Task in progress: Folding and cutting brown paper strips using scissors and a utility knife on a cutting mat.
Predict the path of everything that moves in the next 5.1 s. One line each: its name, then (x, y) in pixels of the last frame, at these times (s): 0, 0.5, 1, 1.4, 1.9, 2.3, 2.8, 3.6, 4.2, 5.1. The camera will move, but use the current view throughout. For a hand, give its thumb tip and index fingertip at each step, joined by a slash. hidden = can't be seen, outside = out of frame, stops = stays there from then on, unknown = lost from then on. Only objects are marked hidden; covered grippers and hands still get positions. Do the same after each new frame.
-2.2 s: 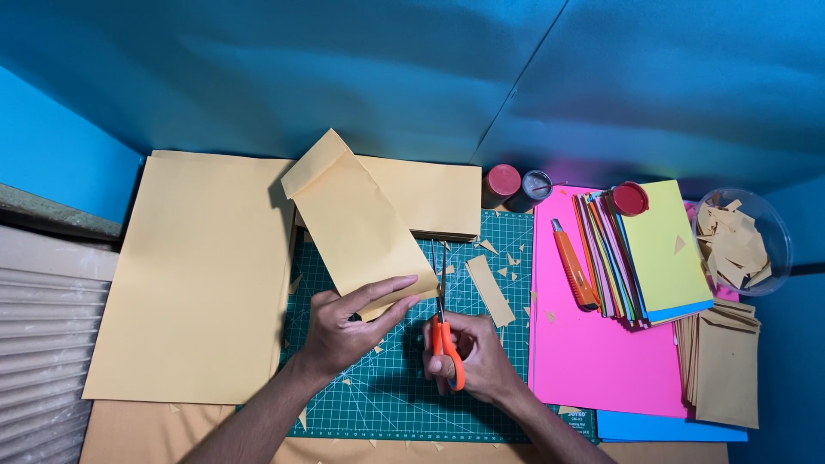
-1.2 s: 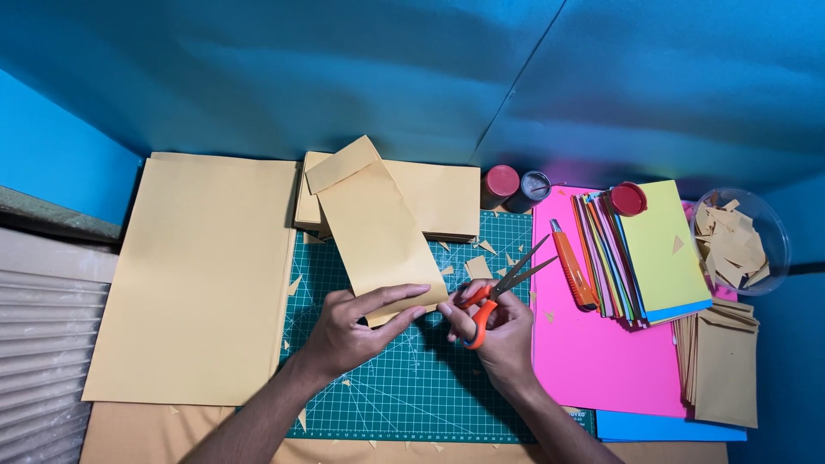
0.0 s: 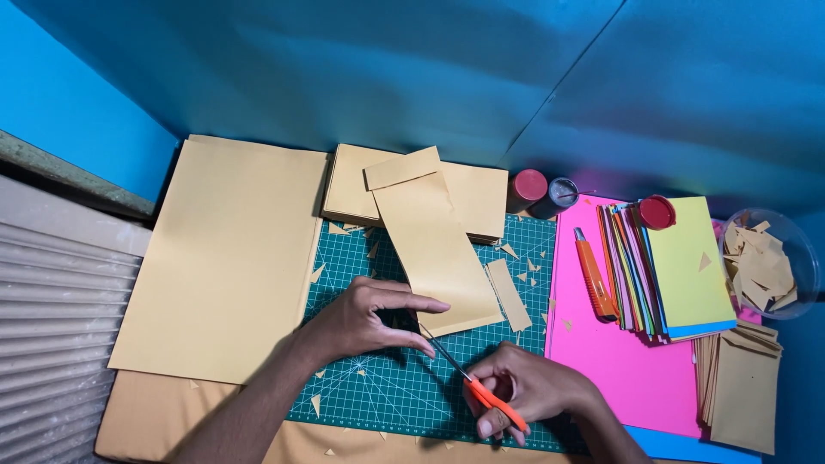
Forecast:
orange-handled scissors: (469, 379) (463, 378) (459, 376) (458, 376) (457, 376) (528, 355) (524, 282) (647, 303) (511, 324) (472, 305)
folded brown paper envelope: (429, 242) (434, 248) (434, 248) (434, 250) (438, 251) (435, 249) (460, 265) (458, 294) (455, 282) (405, 363)
left hand: (425, 360)/(445, 308) (424, 363)/(446, 311) (426, 364)/(447, 312) (425, 367)/(447, 314) (425, 369)/(449, 316) (432, 337)/(442, 314) (442, 336)/(462, 321) (412, 329)/(411, 288) (399, 329)/(440, 274) (424, 283)/(421, 275)
right hand: (477, 431)/(485, 418) (472, 429)/(482, 414) (466, 428)/(479, 413) (467, 429)/(479, 412) (467, 431)/(481, 412) (527, 420)/(532, 401) (490, 310)/(488, 301) (579, 286)/(567, 310) (473, 335)/(478, 297) (438, 342)/(436, 335)

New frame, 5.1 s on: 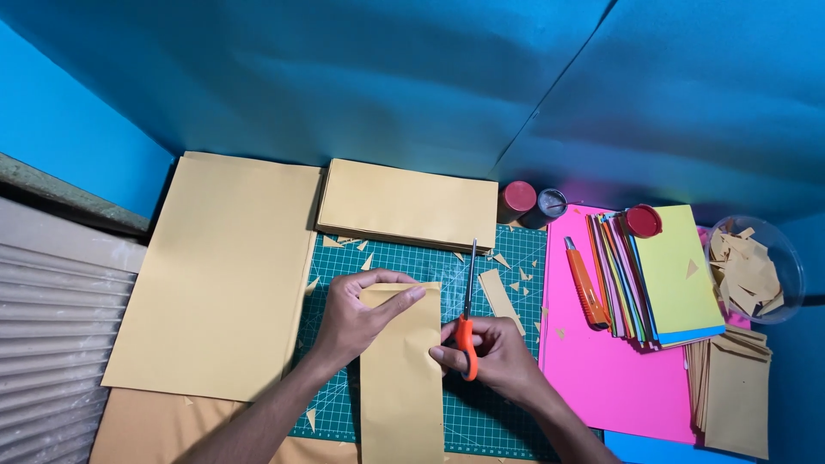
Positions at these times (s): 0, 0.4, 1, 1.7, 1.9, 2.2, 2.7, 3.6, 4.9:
orange-handled scissors: (467, 314) (460, 324) (453, 328) (455, 332) (454, 332) (454, 332) (455, 334) (455, 334) (459, 340)
folded brown paper envelope: (401, 374) (401, 375) (395, 381) (392, 384) stops
left hand: (419, 293)/(416, 285) (419, 294)/(417, 283) (424, 301)/(422, 291) (425, 306)/(423, 295) (425, 307)/(423, 297) (426, 308)/(424, 299) (425, 310)/(423, 301) (425, 311)/(423, 301) (430, 320)/(428, 308)
right hand: (434, 352)/(432, 345) (446, 365)/(454, 359) (442, 374)/(458, 368) (444, 379)/(461, 373) (444, 380)/(467, 373) (445, 380)/(464, 373) (449, 385)/(466, 376) (446, 391)/(468, 376) (463, 389)/(458, 385)

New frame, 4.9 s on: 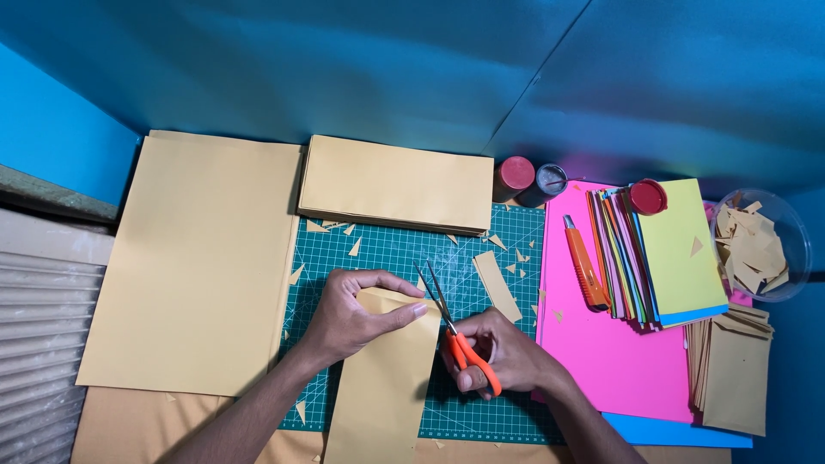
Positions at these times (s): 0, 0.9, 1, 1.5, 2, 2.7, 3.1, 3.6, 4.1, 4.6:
orange-handled scissors: (452, 330) (449, 326) (450, 327) (494, 288) (500, 292) (495, 289) (492, 283) (483, 291) (459, 334) (459, 335)
left hand: (422, 309)/(419, 297) (420, 307)/(418, 295) (421, 309)/(418, 297) (424, 317)/(423, 305) (424, 312)/(425, 298) (427, 315)/(428, 299) (423, 314)/(429, 297) (424, 314)/(427, 295) (411, 299)/(405, 280) (411, 298)/(403, 281)
right hand: (457, 382)/(452, 375) (439, 382)/(458, 374) (446, 387)/(461, 372) (450, 324)/(450, 296) (443, 328)/(452, 283) (444, 320)/(453, 294) (449, 324)/(453, 293) (441, 322)/(445, 300) (456, 392)/(481, 379) (458, 394)/(483, 379)

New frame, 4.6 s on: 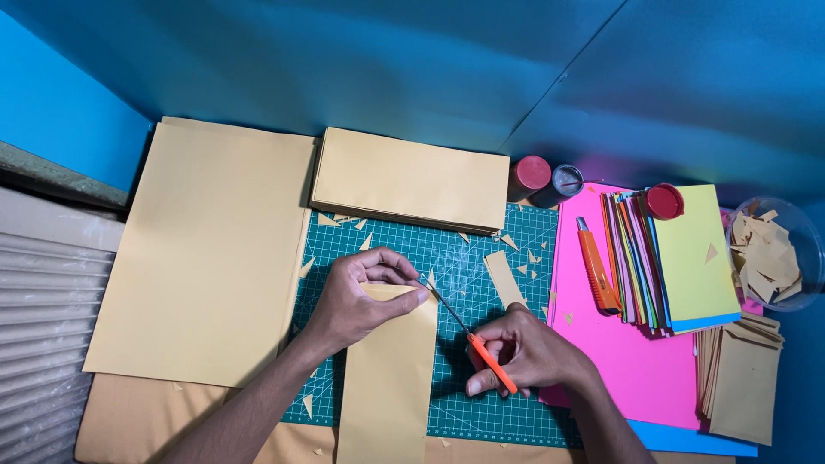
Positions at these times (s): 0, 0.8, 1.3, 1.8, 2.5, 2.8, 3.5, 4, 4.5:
orange-handled scissors: (470, 335) (469, 334) (472, 330) (466, 332) (466, 331) (505, 287) (518, 282) (470, 295) (485, 295)
folded brown paper envelope: (385, 380) (389, 380) (390, 379) (396, 378) (397, 378) (399, 375) (403, 375) (413, 374) (429, 319)
left hand: (424, 296)/(416, 278) (426, 297)/(416, 278) (426, 296)/(416, 278) (425, 294)/(414, 282) (427, 297)/(414, 284) (424, 293)/(412, 279) (429, 295)/(423, 276) (425, 295)/(421, 277) (392, 250)/(379, 210)
right hand: (468, 393)/(494, 380) (462, 392)/(494, 377) (466, 390)/(486, 375) (455, 390)/(484, 375) (453, 384)/(482, 375) (466, 330)/(468, 308) (493, 323)/(492, 301) (444, 332)/(445, 320) (460, 330)/(478, 341)

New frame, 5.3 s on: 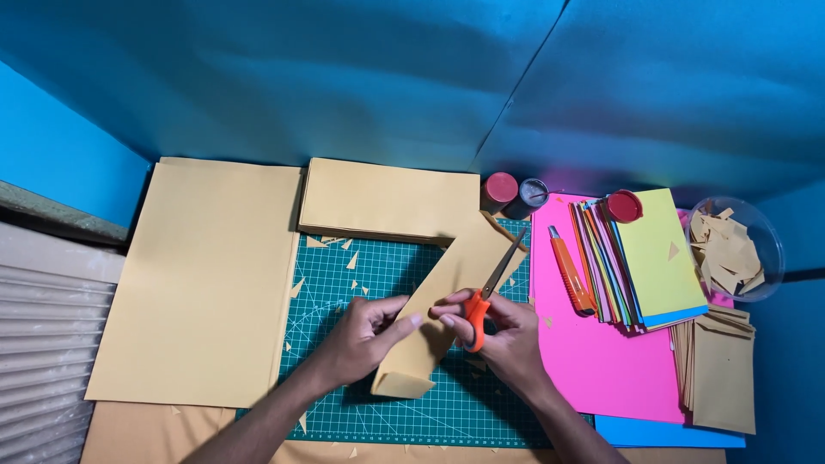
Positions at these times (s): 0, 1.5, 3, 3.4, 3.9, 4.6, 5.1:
orange-handled scissors: (485, 294) (494, 300) (442, 324) (438, 324) (438, 325) (437, 325) (473, 310)
folded brown paper envelope: (445, 300) (422, 259) (319, 216) (316, 217) (319, 217) (319, 217) (326, 219)
left hand: (421, 321)/(418, 339) (427, 355)/(440, 334) (405, 296)/(384, 264) (405, 296)/(384, 264) (405, 296)/(386, 264) (406, 297)/(387, 265) (413, 315)/(392, 261)
right hand: (444, 322)/(445, 302) (457, 340)/(476, 339) (428, 369)/(443, 360) (422, 367)/(441, 362) (421, 371)/(442, 362) (417, 375)/(436, 367) (474, 351)/(457, 347)

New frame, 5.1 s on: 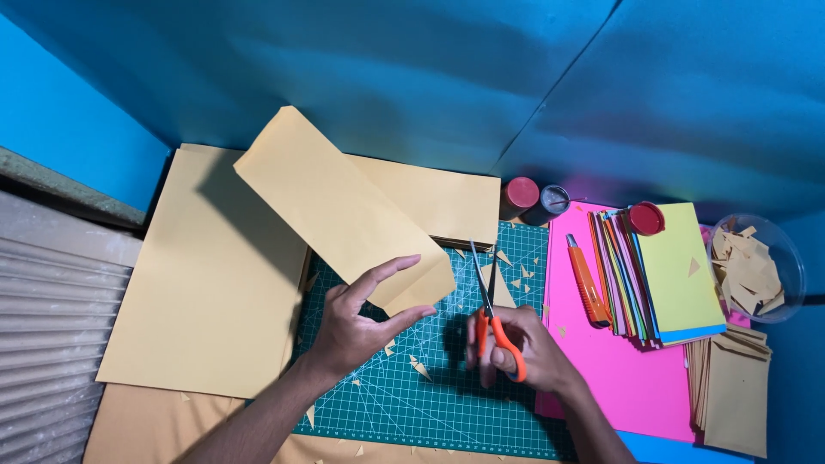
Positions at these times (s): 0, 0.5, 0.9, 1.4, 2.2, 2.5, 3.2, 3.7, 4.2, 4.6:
orange-handled scissors: (490, 314) (460, 373) (454, 380) (452, 382) (452, 383) (452, 382) (512, 325) (564, 292) (562, 301) (566, 304)
folded brown paper envelope: (347, 214) (382, 230) (396, 242) (393, 241) (394, 244) (394, 246) (392, 246) (396, 247) (404, 266) (433, 295)
left hand: (428, 315)/(410, 260) (420, 373)/(437, 281) (413, 393)/(444, 294) (416, 393)/(442, 289) (417, 390)/(442, 288) (416, 392)/(443, 289) (416, 402)/(441, 294) (424, 335)/(446, 302) (430, 349)/(454, 316) (445, 383)/(469, 360)
right hand: (491, 356)/(470, 350) (471, 426)/(478, 411) (464, 435)/(481, 418) (460, 438)/(481, 417) (459, 437)/(483, 416) (461, 437)/(483, 416) (499, 377)/(503, 362) (567, 320)/(579, 308) (574, 339)/(578, 338) (492, 280)/(468, 269)

